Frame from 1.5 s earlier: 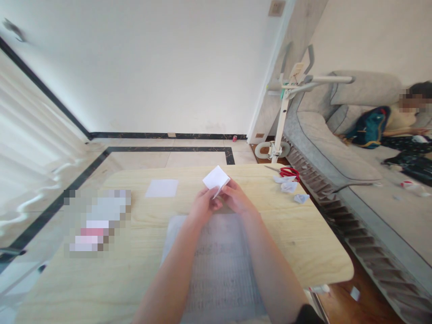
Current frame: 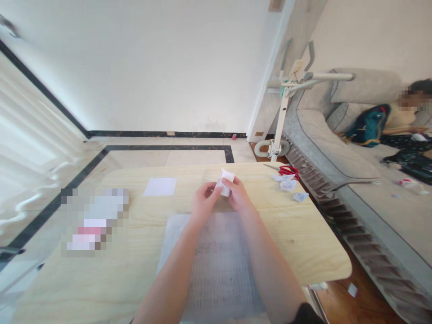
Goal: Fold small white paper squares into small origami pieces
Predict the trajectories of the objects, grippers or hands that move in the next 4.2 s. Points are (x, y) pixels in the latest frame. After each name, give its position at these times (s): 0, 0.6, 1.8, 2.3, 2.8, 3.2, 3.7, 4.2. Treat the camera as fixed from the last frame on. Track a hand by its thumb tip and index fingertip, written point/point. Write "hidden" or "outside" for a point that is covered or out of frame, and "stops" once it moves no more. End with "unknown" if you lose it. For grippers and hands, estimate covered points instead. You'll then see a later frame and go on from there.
white origami paper square: (225, 182) (225, 184) (224, 190) (225, 190) (225, 190) (227, 188) (220, 184) (217, 183)
left hand: (221, 187)/(221, 187) (220, 190)/(222, 195) (222, 190)/(223, 195) (221, 189)/(222, 195) (221, 189)/(223, 195) (226, 193)/(223, 187) (212, 185)/(209, 180) (212, 184)/(213, 183)

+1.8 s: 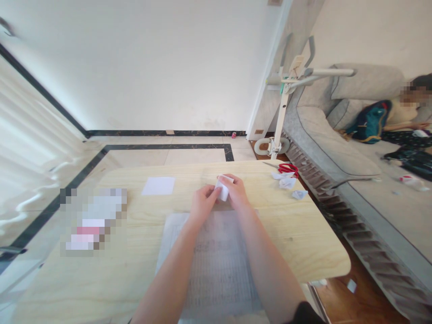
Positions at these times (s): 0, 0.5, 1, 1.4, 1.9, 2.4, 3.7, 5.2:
white origami paper square: (223, 189) (223, 189) (223, 189) (226, 186) (218, 183) (215, 182) stops
left hand: (221, 188)/(222, 193) (219, 188)/(221, 194) (220, 187)/(221, 193) (224, 191)/(222, 186) (210, 184)/(208, 178) (211, 182)/(211, 181) (208, 182)/(211, 183) (212, 183)/(208, 177)
right hand: (219, 178)/(219, 179) (219, 177)/(219, 179) (220, 177)/(219, 178) (227, 173)/(227, 174) (225, 175)/(224, 176) (221, 177)/(220, 177) stops

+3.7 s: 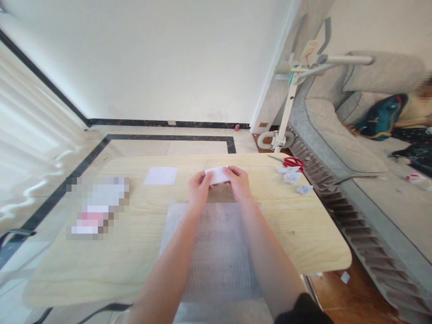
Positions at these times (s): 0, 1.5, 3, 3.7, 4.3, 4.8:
white origami paper square: (218, 176) (219, 176) (218, 182) (213, 177) (208, 176) (208, 176)
right hand: (223, 168)/(222, 171) (224, 168)/(222, 171) (220, 170)/(220, 174) (216, 171)/(217, 178) (216, 174)/(216, 179) (216, 175)/(219, 181)

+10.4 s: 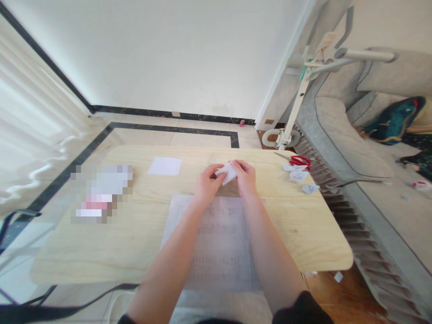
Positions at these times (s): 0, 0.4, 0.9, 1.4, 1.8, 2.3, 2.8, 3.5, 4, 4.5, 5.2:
left hand: (224, 174)/(225, 168) (225, 175)/(225, 168) (223, 173)/(227, 169) (225, 174)/(227, 168) (226, 174)/(225, 167) (226, 174)/(227, 168) (225, 173)/(226, 166) (225, 173)/(226, 167) (219, 169)/(219, 162) stops

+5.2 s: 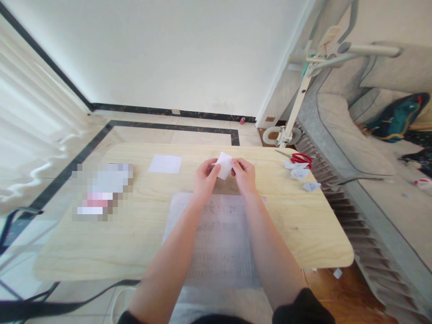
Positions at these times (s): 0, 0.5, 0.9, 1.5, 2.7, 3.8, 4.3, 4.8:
white origami paper square: (224, 166) (220, 169) (218, 171) (219, 171) (228, 164) (230, 163) (232, 159) (217, 161)
left hand: (220, 166)/(220, 161) (216, 163)/(219, 165) (216, 163)/(220, 165) (217, 163)/(220, 167) (224, 167)/(226, 171) (222, 167)/(223, 168) (215, 162)/(215, 167) (216, 166)/(215, 167)
right hand: (232, 159)/(230, 168) (227, 161)/(225, 166) (225, 163)/(223, 164) (226, 163)/(224, 166) (228, 163)/(225, 166) (229, 161)/(226, 162) (232, 158)/(229, 161) (226, 168)/(221, 155)

